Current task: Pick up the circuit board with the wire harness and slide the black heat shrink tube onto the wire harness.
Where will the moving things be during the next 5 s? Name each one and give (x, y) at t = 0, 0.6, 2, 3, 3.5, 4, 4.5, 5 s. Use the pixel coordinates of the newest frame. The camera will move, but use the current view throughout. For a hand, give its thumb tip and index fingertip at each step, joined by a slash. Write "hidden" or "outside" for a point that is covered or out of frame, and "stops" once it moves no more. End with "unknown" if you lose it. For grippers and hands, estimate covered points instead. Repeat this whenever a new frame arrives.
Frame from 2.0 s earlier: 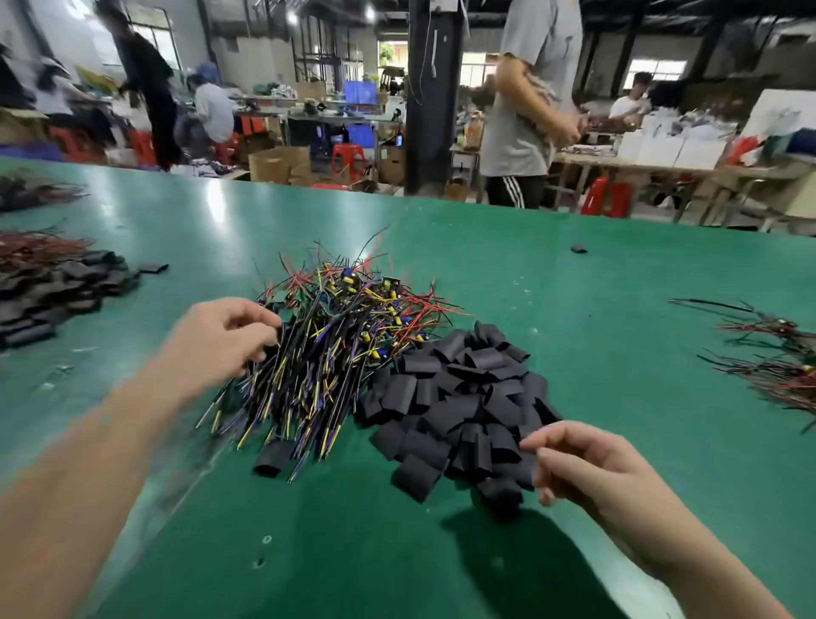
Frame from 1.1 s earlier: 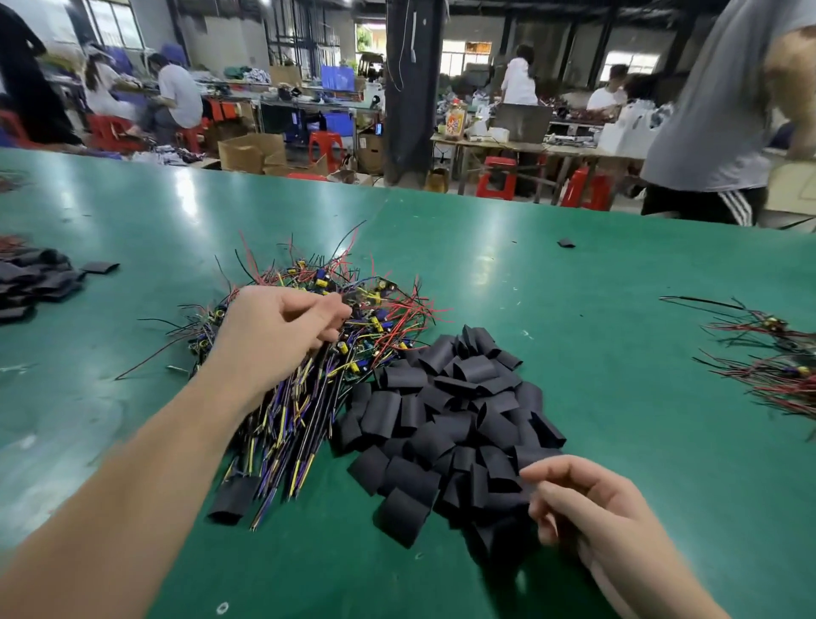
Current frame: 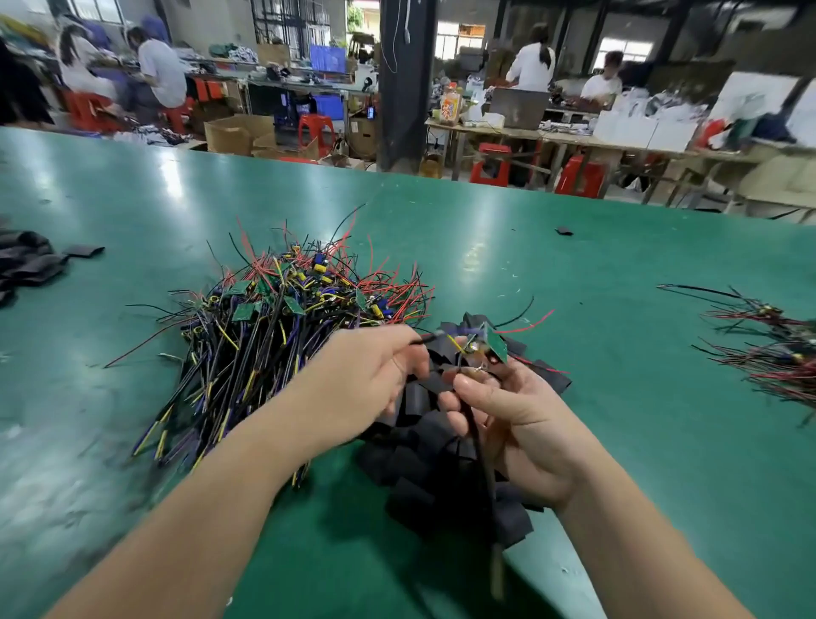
circuit board with wire harness: (482, 345) (559, 377) (434, 374) (466, 398) (461, 392) (458, 386) (486, 399) (502, 433)
black heat shrink tube: hidden hidden hidden (639, 355) (627, 377) (627, 379) (568, 383) (543, 408)
left hand: (419, 345)/(424, 376) (477, 351)/(448, 312) (413, 391)/(416, 411) (432, 411)/(436, 429) (431, 409)/(431, 409) (429, 403)/(430, 398) (478, 418)/(464, 437) (486, 444)/(488, 473)
right hand: (451, 393)/(445, 362) (514, 391)/(515, 369) (443, 383)/(451, 368) (662, 353)/(628, 341) (642, 358)/(623, 368) (643, 363)/(594, 369) (571, 391)/(564, 354) (559, 400)/(536, 382)

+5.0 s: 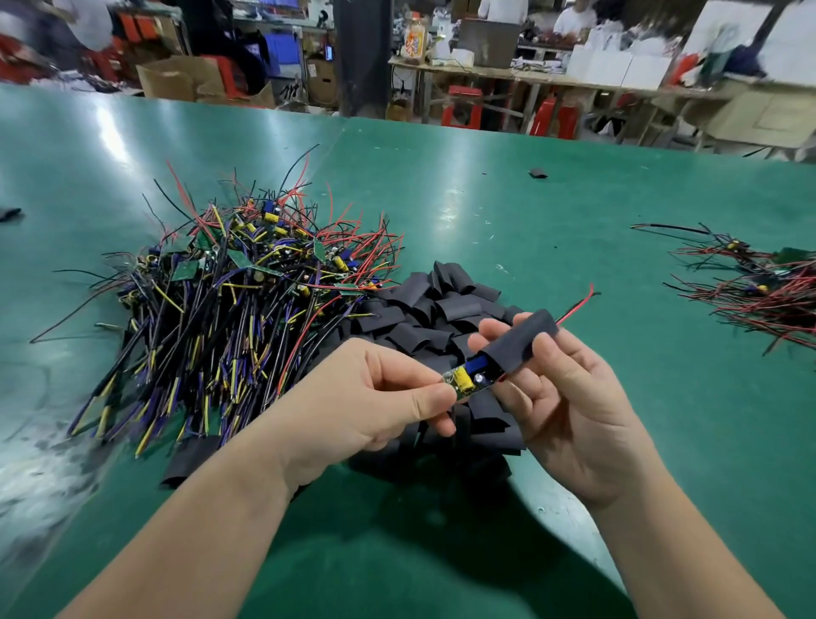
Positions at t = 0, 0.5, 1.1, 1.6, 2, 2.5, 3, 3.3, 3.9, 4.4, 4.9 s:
circuit board with wire harness: (469, 375) (468, 371) (486, 347) (637, 352) stops
black heat shrink tube: (518, 342) (478, 367) (490, 344) (637, 352) stops
circuit board with wire harness: hidden hidden hidden hidden hidden (465, 310) (483, 329) (457, 323) (460, 340) (462, 346) (396, 298)
left hand: (457, 392)/(461, 422) (445, 401)/(431, 417) (448, 355)/(430, 378) (329, 323)/(305, 319) (306, 274)/(290, 285) (409, 327)/(399, 330) (427, 348)/(457, 337) (422, 309)/(407, 354) (409, 333)/(430, 315) (430, 347)/(445, 333) (379, 316)/(378, 291)
right hand: (535, 338)/(510, 322) (471, 394)/(472, 340) (491, 353)/(477, 316) (652, 372)/(670, 340) (560, 351)/(547, 343) (477, 310)/(446, 289) (468, 369)/(447, 290) (489, 349)/(493, 341) (484, 334)/(479, 347) (513, 321)/(506, 329) (480, 386)/(466, 345)

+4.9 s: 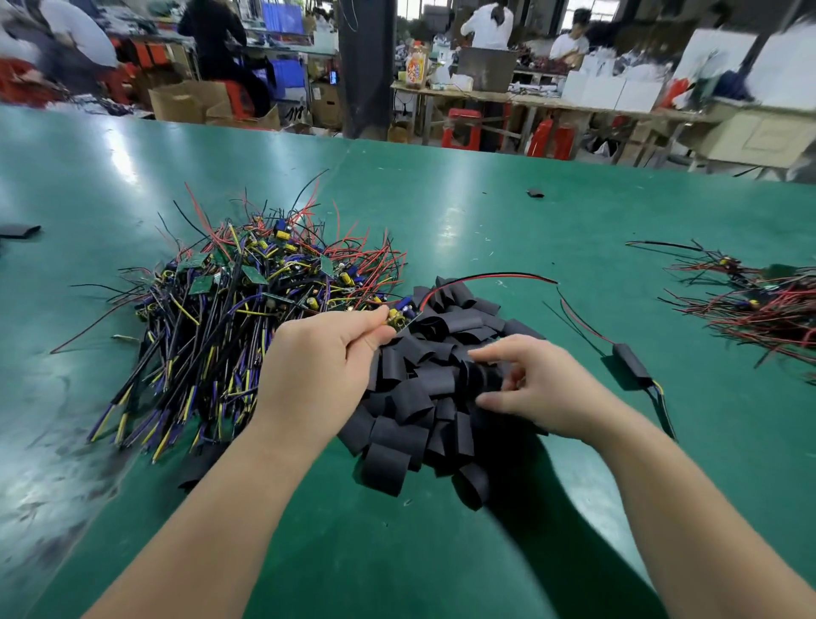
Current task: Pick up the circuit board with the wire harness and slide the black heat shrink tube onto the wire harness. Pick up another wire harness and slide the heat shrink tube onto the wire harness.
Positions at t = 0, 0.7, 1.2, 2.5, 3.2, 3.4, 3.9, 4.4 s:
circuit board with wire harness: (400, 311) (397, 310) (411, 316) (467, 356) (490, 347) (545, 326) (634, 369) (655, 370)
black heat shrink tube: hidden (602, 293) (594, 297) (475, 353) (497, 345) (545, 326) (634, 369) (655, 370)
left hand: (385, 328)/(383, 305) (379, 331)/(380, 305) (393, 340)/(392, 313) (426, 368)/(443, 329) (450, 353)/(455, 340) (437, 338)/(462, 331) (329, 343)/(317, 324) (360, 316)/(389, 290)
right hand: (480, 397)/(467, 357) (605, 309)/(608, 294) (605, 309)/(597, 296) (480, 361)/(468, 335) (495, 357)/(478, 326) (552, 321)/(524, 321) (649, 376)/(640, 365) (459, 388)/(449, 360)

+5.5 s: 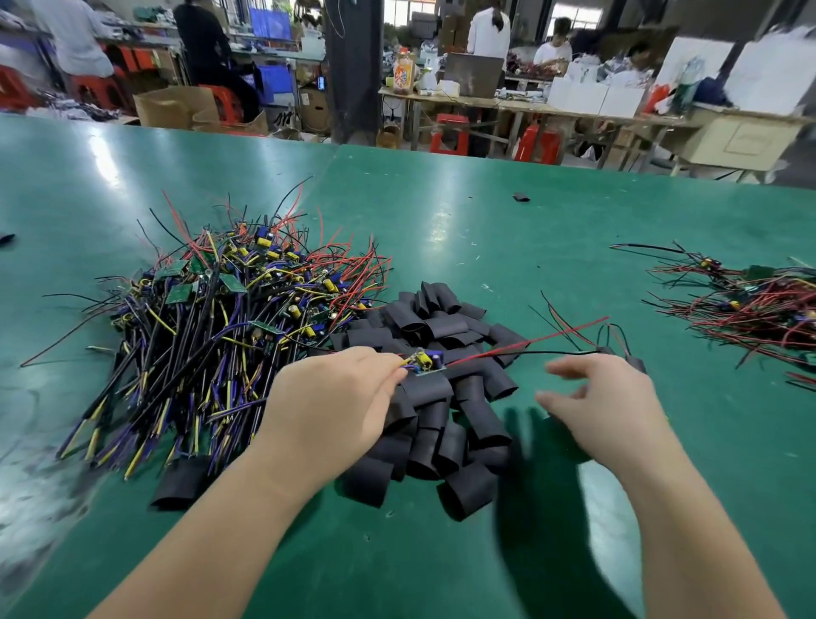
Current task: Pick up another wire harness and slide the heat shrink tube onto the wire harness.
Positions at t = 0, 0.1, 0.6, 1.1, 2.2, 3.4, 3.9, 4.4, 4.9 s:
circuit board with wire harness: (425, 362) (418, 352) (408, 350) (412, 337) (421, 350) (457, 364) (460, 360) (620, 371) (619, 384)
black heat shrink tube: hidden (563, 416) (565, 432) (621, 317) (562, 330) (463, 365) (462, 361) (620, 371) (619, 384)
left hand: (400, 363)/(396, 377) (394, 356)/(390, 373) (376, 357)/(383, 365) (375, 350)/(388, 346) (385, 357)/(390, 367) (413, 367)/(418, 379) (434, 372)/(440, 384) (291, 349)/(283, 305) (268, 313)/(249, 302)
right hand: (529, 396)/(544, 372) (537, 425)/(579, 412) (550, 454)/(574, 434) (638, 315)/(603, 304) (548, 339)/(547, 305) (450, 388)/(455, 346) (447, 377)/(452, 310) (631, 398)/(636, 377) (580, 373)/(573, 353)

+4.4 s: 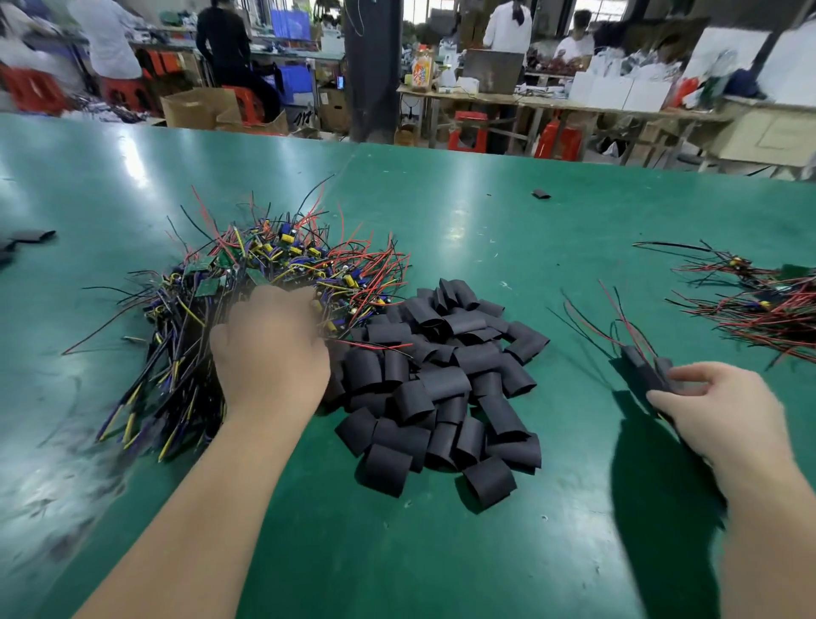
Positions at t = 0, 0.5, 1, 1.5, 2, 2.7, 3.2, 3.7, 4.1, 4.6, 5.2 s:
circuit board with wire harness: (641, 370) (641, 382) (640, 399) (640, 399) (640, 399) hidden hidden hidden hidden hidden hidden
black heat shrink tube: (641, 370) (641, 382) (640, 399) (640, 399) (640, 399) hidden hidden hidden hidden hidden hidden
circuit board with wire harness: hidden hidden (441, 380) (445, 388) (478, 370) (437, 355) (409, 333) (420, 336) stops
black heat shrink tube: hidden hidden hidden hidden hidden hidden hidden (610, 321) (617, 319) (614, 321) (626, 327)
left hand: (314, 343)/(307, 300) (293, 307)/(275, 296) (449, 379)/(459, 328) (435, 348)/(431, 364) (429, 390)/(465, 342) (414, 366)/(422, 382) (392, 342)/(399, 350) (397, 348)/(412, 351) (392, 351)/(400, 346) (394, 354)/(399, 344) (394, 349)/(406, 348)
right hand: (653, 398)/(659, 377) (600, 371)/(593, 351) (436, 391)/(435, 341) (454, 384)/(465, 380) (489, 354)/(502, 359) (478, 371)/(473, 346) (468, 363)/(474, 347) (637, 315)/(594, 309) (652, 312)/(602, 302) (627, 315)/(600, 309) (646, 313)/(601, 307)

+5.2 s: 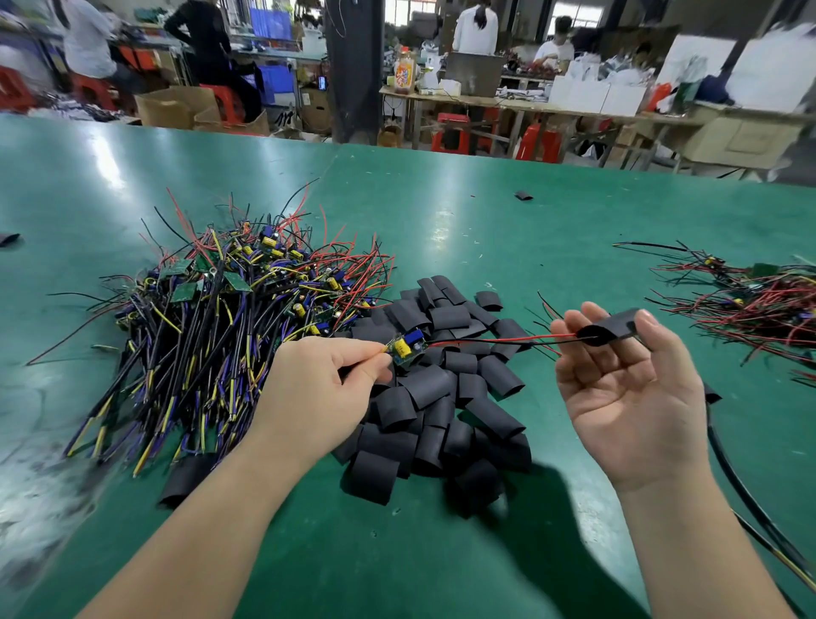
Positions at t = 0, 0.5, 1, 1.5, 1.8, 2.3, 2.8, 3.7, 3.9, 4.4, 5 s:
circuit board with wire harness: (407, 345) (399, 341) (397, 341) (395, 341) (401, 341) (402, 341) (405, 343) (447, 362) (448, 374) (456, 382) (459, 377)
black heat shrink tube: (609, 328) (604, 327) (606, 328) (602, 326) (609, 326) (603, 326) (590, 328) (506, 364) (504, 367) (495, 378) (484, 374)
left hand: (379, 353)/(391, 352) (374, 352)/(383, 347) (375, 351)/(387, 364) (376, 352)/(388, 369) (379, 353)/(391, 370) (381, 351)/(394, 364) (381, 353)/(392, 360) (432, 372)/(435, 407) (431, 384)/(441, 408) (431, 388)/(448, 379) (426, 379)/(421, 385)
right hand: (629, 314)/(585, 309) (630, 315)/(586, 310) (630, 313)/(583, 309) (626, 318)/(580, 303) (641, 311)/(590, 304) (641, 311)/(585, 312) (599, 315)/(576, 320) (494, 398)/(493, 347) (504, 403)/(495, 341) (510, 402)/(477, 365) (485, 382)/(464, 365)

